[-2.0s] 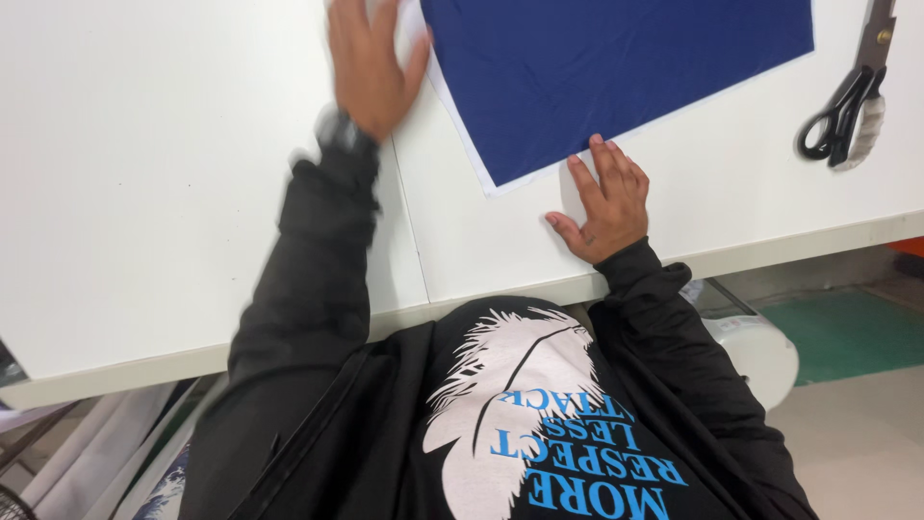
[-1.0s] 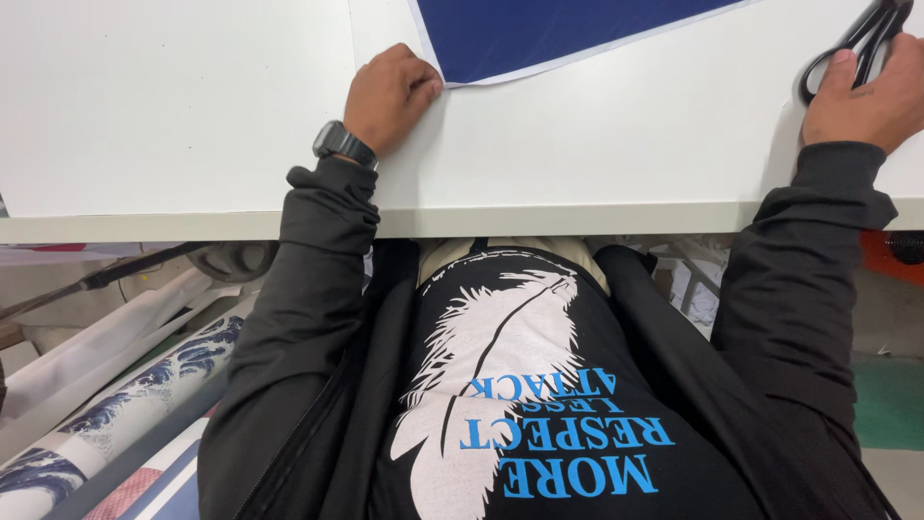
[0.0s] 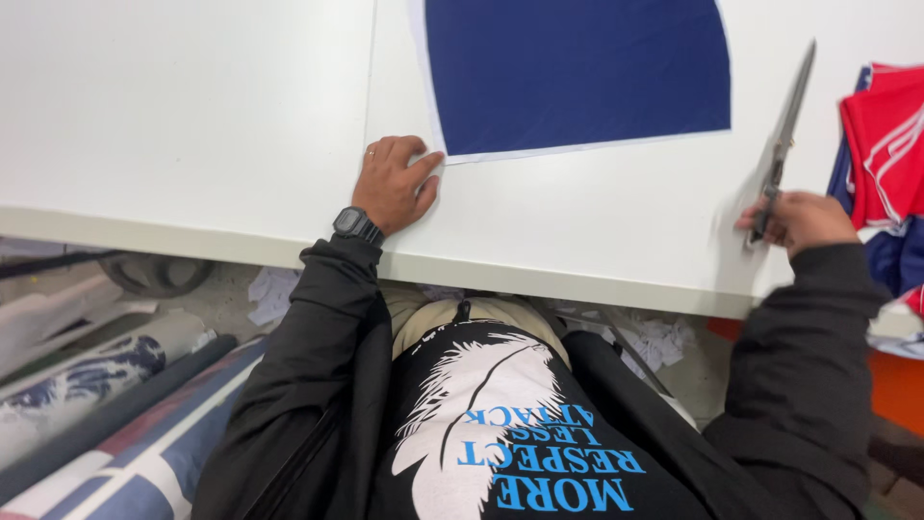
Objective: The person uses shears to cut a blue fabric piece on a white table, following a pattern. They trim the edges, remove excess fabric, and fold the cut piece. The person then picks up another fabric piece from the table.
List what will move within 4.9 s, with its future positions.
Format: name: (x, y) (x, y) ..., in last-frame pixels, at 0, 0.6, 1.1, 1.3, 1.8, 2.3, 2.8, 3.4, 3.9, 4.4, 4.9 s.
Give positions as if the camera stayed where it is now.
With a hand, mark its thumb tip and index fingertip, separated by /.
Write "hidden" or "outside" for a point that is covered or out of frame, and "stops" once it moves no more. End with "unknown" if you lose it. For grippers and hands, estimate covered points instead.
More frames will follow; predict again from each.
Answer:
black-handled metal shears: (778, 159) (513, 260) (495, 249) (494, 247) (500, 247) (491, 246) (491, 248) (485, 240) stops
left hand: (430, 175)/(438, 153) (449, 164)/(455, 144) (453, 165)/(458, 144) (453, 165)/(458, 144) (455, 166)/(460, 146) (455, 164)/(460, 146) (456, 165)/(460, 146) (456, 168)/(462, 149) (457, 168)/(461, 149) (460, 137)/(455, 136) (462, 150)/(457, 149)
right hand: (773, 197)/(757, 199) (528, 316)/(526, 327) (506, 293)/(514, 306) (503, 293)/(513, 305) (510, 295)/(514, 308) (500, 292)/(509, 305) (498, 292)/(510, 306) (493, 286)/(504, 305) (487, 288)/(499, 306) (495, 295)/(506, 316) (489, 283)/(499, 305)

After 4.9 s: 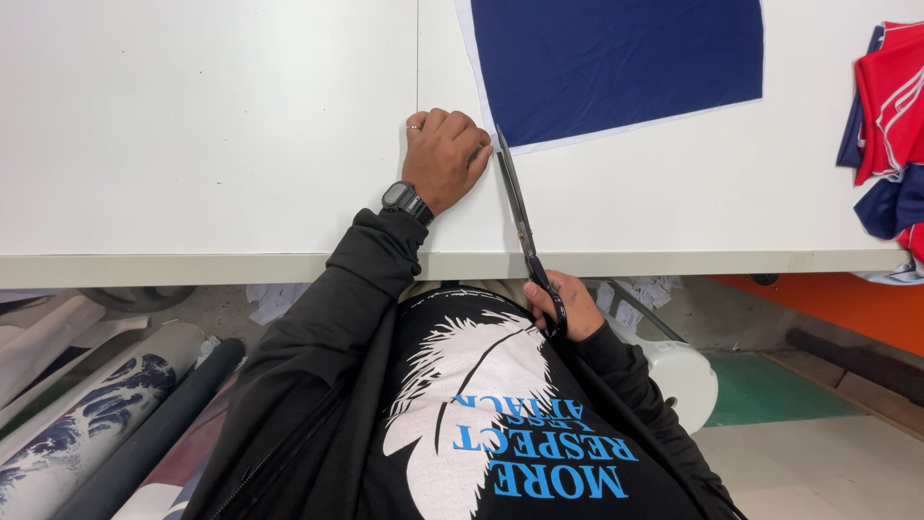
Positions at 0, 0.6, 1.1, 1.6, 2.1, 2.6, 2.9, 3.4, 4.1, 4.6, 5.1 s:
black-handled metal shears: (527, 243) (527, 237) (529, 237) (528, 229) (525, 225) (525, 219) (523, 214) (525, 209) (522, 202) (519, 195) (518, 189)
blue fabric piece with white border: (618, 61) (610, 53) (610, 52) (608, 39) (609, 37) (614, 35) (615, 34) (616, 31) (616, 20) (617, 10) (615, 8)
right hand: (525, 283)/(534, 301) (526, 276)/(534, 295) (526, 279)/(537, 295) (528, 269)/(540, 289) (525, 266)/(537, 288) (522, 261)/(530, 281) (524, 254)/(536, 280) (524, 251)/(532, 273) (523, 243)/(531, 266) (519, 237)/(528, 260) (520, 230)/(527, 256)

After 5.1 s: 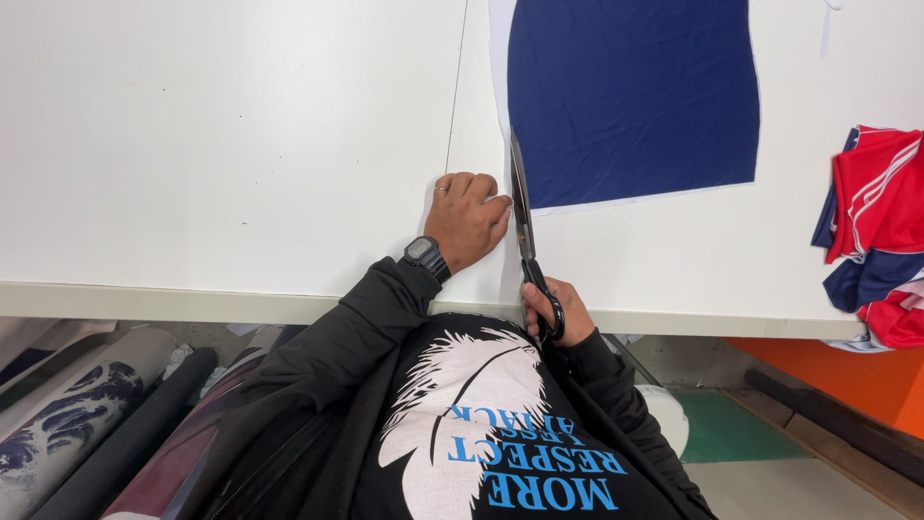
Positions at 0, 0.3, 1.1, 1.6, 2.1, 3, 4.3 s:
black-handled metal shears: (525, 243) (525, 243) (589, 300) (581, 297) (649, 258) (770, 142) (556, 311)
blue fabric piece with white border: (632, 97) (636, 97) (629, 111) (622, 105) (624, 112) (637, 109) (645, 128)
left hand: (504, 212)/(506, 203) (504, 211)/(506, 203) (446, 158)/(429, 131) (492, 197)/(489, 182) (440, 127)/(443, 104) (494, 229)/(487, 180) (502, 202)/(508, 186)
right hand: (526, 283)/(529, 305) (521, 282)/(526, 304) (579, 347)/(575, 358) (566, 348)/(565, 353) (612, 297)/(631, 296) (726, 186)/(770, 181) (559, 364)/(551, 363)

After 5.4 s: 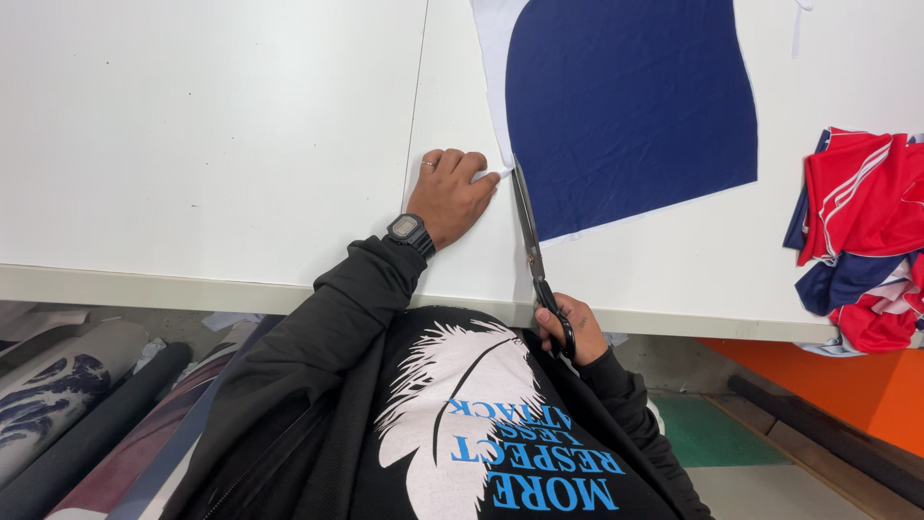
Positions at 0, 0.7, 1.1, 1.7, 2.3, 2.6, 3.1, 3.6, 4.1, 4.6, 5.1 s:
black-handled metal shears: (534, 261) (535, 259) (538, 259) (536, 255) (530, 252) (533, 251) (529, 245) (530, 239) (532, 235) (528, 239) (525, 229)
left hand: (490, 190)/(495, 177) (491, 189)/(495, 178) (490, 190)/(493, 180) (485, 182)/(481, 180) (486, 179)/(481, 178) (479, 178)/(474, 179) (480, 178)/(474, 178) (476, 180)/(471, 182) (475, 180)/(470, 182) stops
right hand: (538, 309)/(539, 319) (537, 306)/(542, 319) (536, 305)/(545, 317) (539, 297)/(543, 316) (528, 293)/(531, 311) (533, 291)/(533, 312) (523, 286)/(527, 303) (530, 277)/(531, 299) (538, 275)/(538, 297) (531, 279)/(527, 302) (524, 266)/(523, 292)

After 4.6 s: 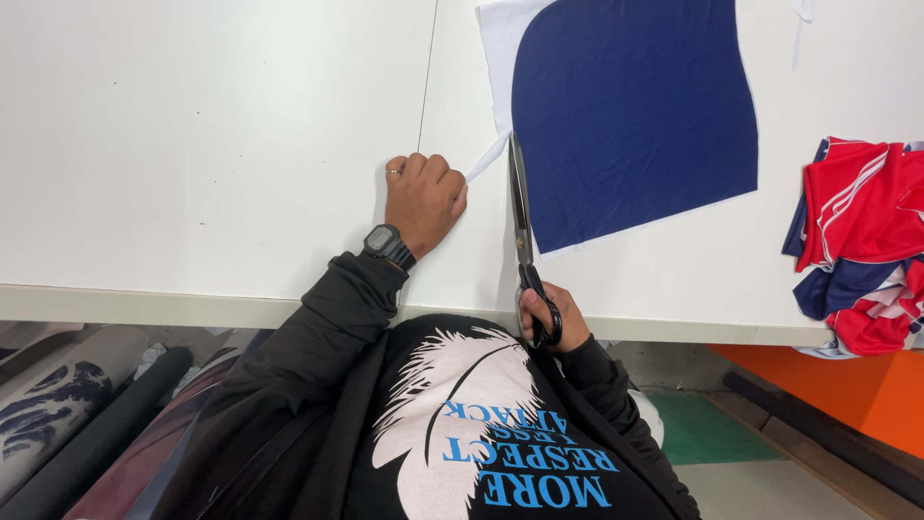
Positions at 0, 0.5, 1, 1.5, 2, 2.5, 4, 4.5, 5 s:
black-handled metal shears: (524, 247) (521, 237) (521, 234) (518, 232) (515, 227) (512, 247) (529, 310) (524, 285) (524, 277)
blue fabric piece with white border: (632, 116) (637, 115) (636, 119) (634, 116) (634, 118) (639, 116) (636, 163) (629, 158) (625, 158)
left hand: (463, 188)/(457, 190) (464, 188)/(457, 190) (448, 183)/(441, 184) (440, 177)/(433, 180) (434, 176)/(427, 178) (412, 148)/(407, 147) (489, 207)/(487, 182) (481, 203)/(474, 199) (480, 201)/(474, 197)
right hand: (527, 288)/(524, 309) (519, 275)/(519, 300) (519, 271)/(518, 297) (514, 271)/(512, 292) (508, 263)/(508, 289) (515, 293)/(513, 311) (530, 354)/(535, 359) (529, 331)/(531, 338) (529, 320)/(530, 329)

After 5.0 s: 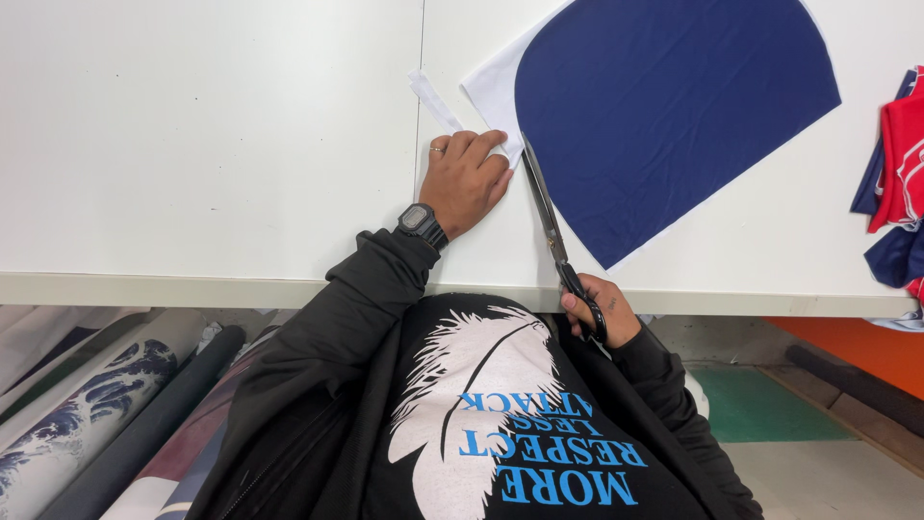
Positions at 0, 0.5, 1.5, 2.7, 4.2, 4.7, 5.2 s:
black-handled metal shears: (557, 250) (555, 247) (552, 238) (545, 230) (535, 214) (535, 217) (535, 209)
blue fabric piece with white border: (664, 113) (664, 111) (666, 110) (669, 111) (689, 108) stops
left hand: (507, 170)/(500, 167) (505, 169)/(497, 167) (501, 172)/(497, 168) (500, 166)/(496, 162) (476, 111)/(474, 116) (470, 103)/(472, 109) (467, 100)/(469, 105)
right hand: (563, 294)/(566, 304) (556, 295)/(562, 305) (557, 282)/(563, 300) (558, 274)/(549, 291) (535, 254)/(531, 277) (534, 259)/(530, 283) (529, 249)/(523, 274)

